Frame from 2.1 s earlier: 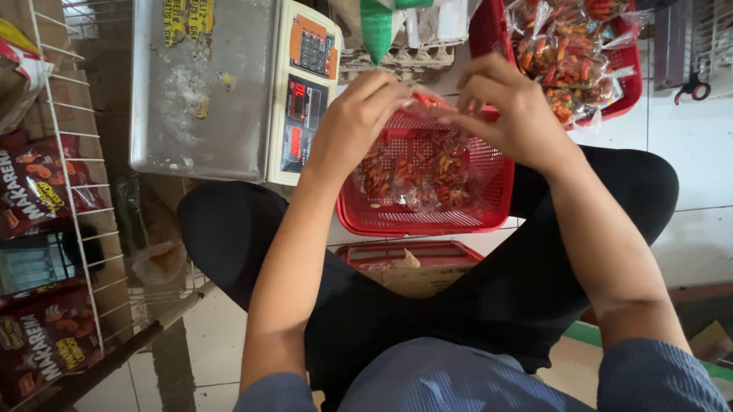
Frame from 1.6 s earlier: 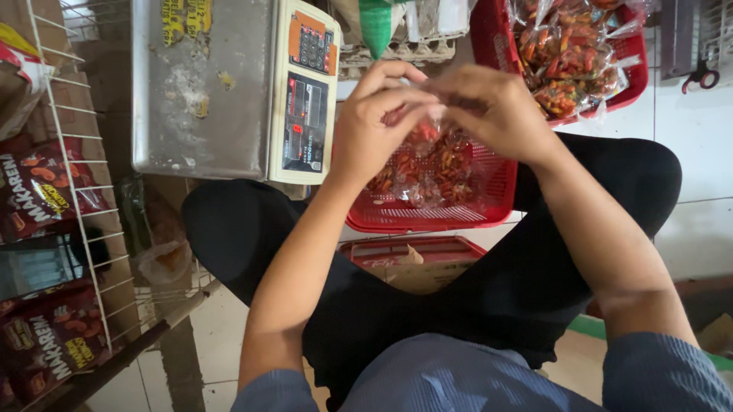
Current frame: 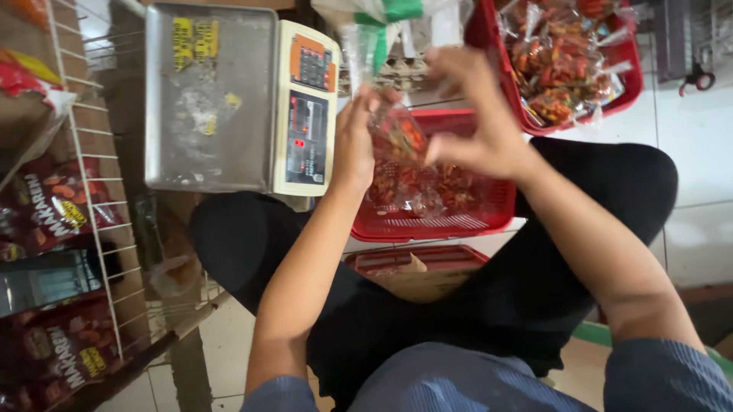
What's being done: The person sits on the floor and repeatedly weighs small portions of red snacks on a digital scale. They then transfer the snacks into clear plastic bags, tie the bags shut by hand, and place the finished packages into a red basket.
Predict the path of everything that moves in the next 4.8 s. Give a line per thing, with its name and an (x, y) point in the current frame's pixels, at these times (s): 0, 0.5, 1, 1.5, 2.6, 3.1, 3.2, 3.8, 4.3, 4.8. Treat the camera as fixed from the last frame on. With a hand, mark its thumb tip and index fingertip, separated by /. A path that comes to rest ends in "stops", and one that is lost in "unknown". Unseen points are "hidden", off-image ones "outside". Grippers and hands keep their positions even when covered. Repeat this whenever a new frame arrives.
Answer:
small clear bag of red chilies: (400, 135) (390, 122) (380, 122) (390, 129) (419, 148) (411, 128) (412, 125) (410, 120) (444, 134) (430, 82)
left hand: (363, 94)/(383, 105) (351, 88)/(354, 114) (345, 81)/(350, 83) (360, 88)/(373, 86) (420, 141)/(430, 120) (430, 130)/(417, 113) (428, 130)/(416, 106) (423, 127)/(425, 120) (400, 114)/(406, 104) (391, 100)/(390, 92)
right hand: (425, 148)/(435, 64) (420, 121)/(412, 97) (408, 164)/(415, 88) (428, 120)/(418, 100) (420, 135)/(415, 124) (447, 109)/(438, 114) (449, 107)/(440, 113) (462, 113)/(455, 109) (434, 125)/(422, 117) (414, 138)/(405, 119)

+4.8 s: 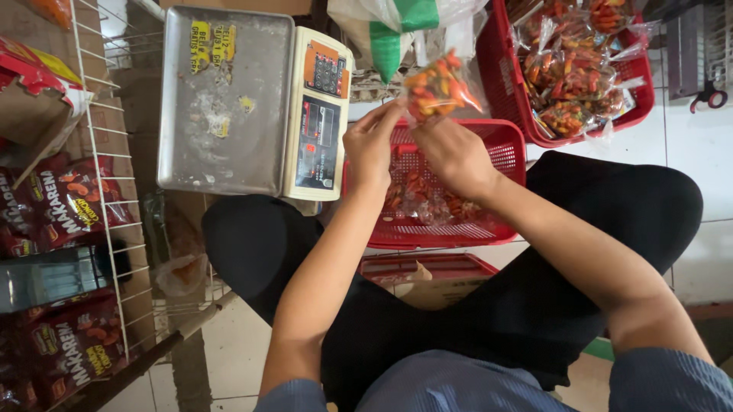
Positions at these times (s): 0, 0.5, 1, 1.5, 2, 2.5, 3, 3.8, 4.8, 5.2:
small clear bag of red chilies: (439, 89) (425, 131) (430, 136) (438, 168) (439, 168) (389, 116) (409, 163) (416, 156) (411, 187) (419, 183)
left hand: (400, 106)/(398, 98) (421, 115)/(421, 106) (435, 129)/(429, 122) (428, 141)/(423, 133) (435, 143)/(427, 129) (401, 114)/(398, 100) (416, 133)/(414, 126) (422, 125)/(414, 121) (418, 154)/(420, 142) (424, 147)/(422, 134)
right hand: (422, 144)/(414, 125) (445, 117)/(445, 110) (445, 109)/(440, 107) (447, 124)/(434, 120) (446, 135)/(442, 127) (418, 166)/(416, 159) (428, 138)/(432, 120) (430, 135)/(439, 124) (436, 150)/(432, 131) (439, 133)/(435, 124)

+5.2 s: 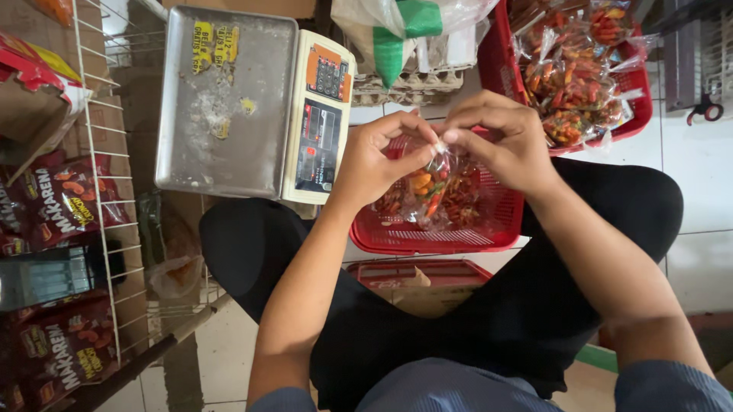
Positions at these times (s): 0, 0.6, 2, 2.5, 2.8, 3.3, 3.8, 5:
small clear bag of red chilies: (427, 188) (444, 172) (494, 154) (572, 120) (647, 113) (595, 81) hidden hidden
left hand: (433, 151)/(432, 138) (448, 139)/(447, 121) (480, 148)/(477, 144) (566, 116)/(564, 108) (617, 140)/(621, 102) (487, 169)/(487, 145) (407, 170)/(410, 160) (400, 186)/(404, 176)
right hand: (448, 138)/(444, 129) (456, 124)/(460, 115) (508, 126)/(512, 122) (542, 160)/(576, 103) (626, 125)/(652, 104) (573, 121)/(578, 101) (434, 170)/(433, 156) (437, 189)/(439, 179)

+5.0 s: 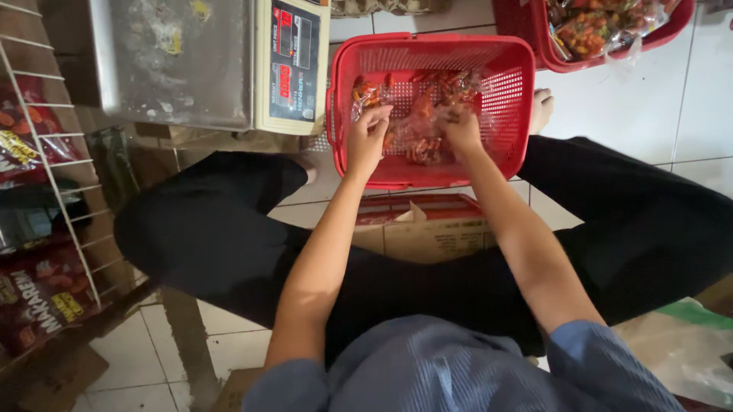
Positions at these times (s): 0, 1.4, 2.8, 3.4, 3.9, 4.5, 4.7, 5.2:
small clear bag of red chilies: (423, 117) (255, 59) (133, 14) (133, 14) (133, 14) (192, 26) (250, 35) (370, 71)
left hand: (388, 115)/(392, 103) (271, 104)/(266, 54) (113, 28)/(121, 12) (127, 9)/outside (102, 22)/(105, 8) (230, 42)/outside (275, 46)/outside (376, 57)/(378, 49)
right hand: (431, 118)/(434, 107) (279, 81)/outside outside (309, 3)/outside outside outside outside (413, 50)/(398, 36)

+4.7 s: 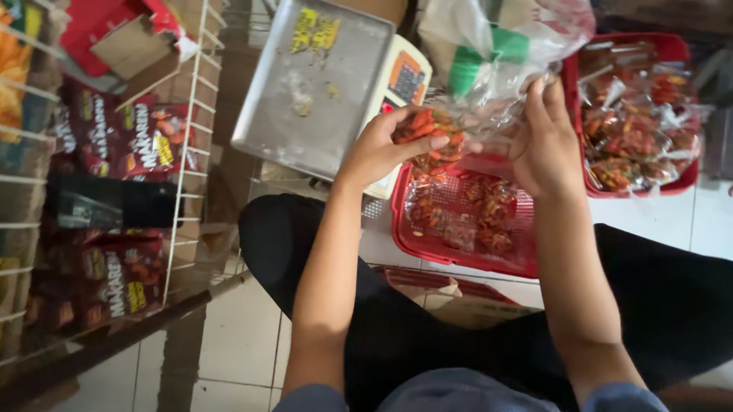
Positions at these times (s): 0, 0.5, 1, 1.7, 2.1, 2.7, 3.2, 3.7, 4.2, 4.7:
small clear bag of red chilies: (433, 134) (487, 171) (479, 183) (475, 182) (478, 184) (470, 191) (470, 194) (469, 195) (470, 168) (383, 138)
left hand: (442, 143)/(439, 114) (498, 163)/(492, 158) (492, 157)/(470, 168) (478, 162)/(478, 155) (478, 164)/(487, 145) (471, 174)/(484, 142) (475, 170)/(489, 147) (470, 175)/(485, 153) (443, 153)/(460, 131) (322, 95)/(320, 78)
right hand: (540, 85)/(523, 74) (516, 163)/(503, 152) (503, 174)/(488, 165) (498, 175)/(477, 171) (497, 173)/(476, 166) (501, 171)/(477, 166) (499, 176)/(480, 171) (516, 176)/(491, 167) (495, 154)/(488, 151) (394, 84)/(389, 91)

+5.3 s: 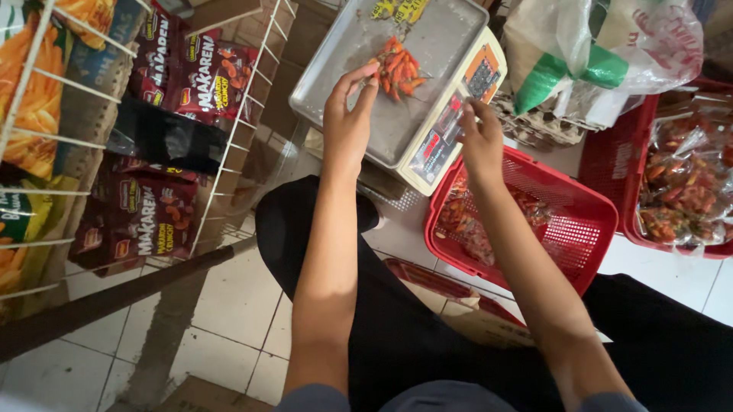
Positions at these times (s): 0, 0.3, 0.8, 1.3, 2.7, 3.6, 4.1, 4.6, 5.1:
small clear bag of red chilies: (396, 69) (396, 69) (396, 69) (415, 77) (542, 208) (524, 223) (522, 220) (455, 130) (401, 84)
left hand: (375, 82)/(376, 68) (387, 86)/(393, 73) (403, 81)/(410, 71) (392, 81)/(400, 67) (560, 188)/(546, 177) (544, 202)/(528, 190) (526, 208)/(523, 193) (392, 70)/(393, 55) (381, 70)/(387, 62)
right hand: (468, 109)/(465, 100) (496, 123)/(490, 115) (529, 128)/(525, 122) (466, 93)/(466, 85) (551, 213)/(552, 202) (551, 221)/(542, 210) (571, 209)/(566, 207) (502, 109)/(494, 106) (486, 123)/(496, 113)

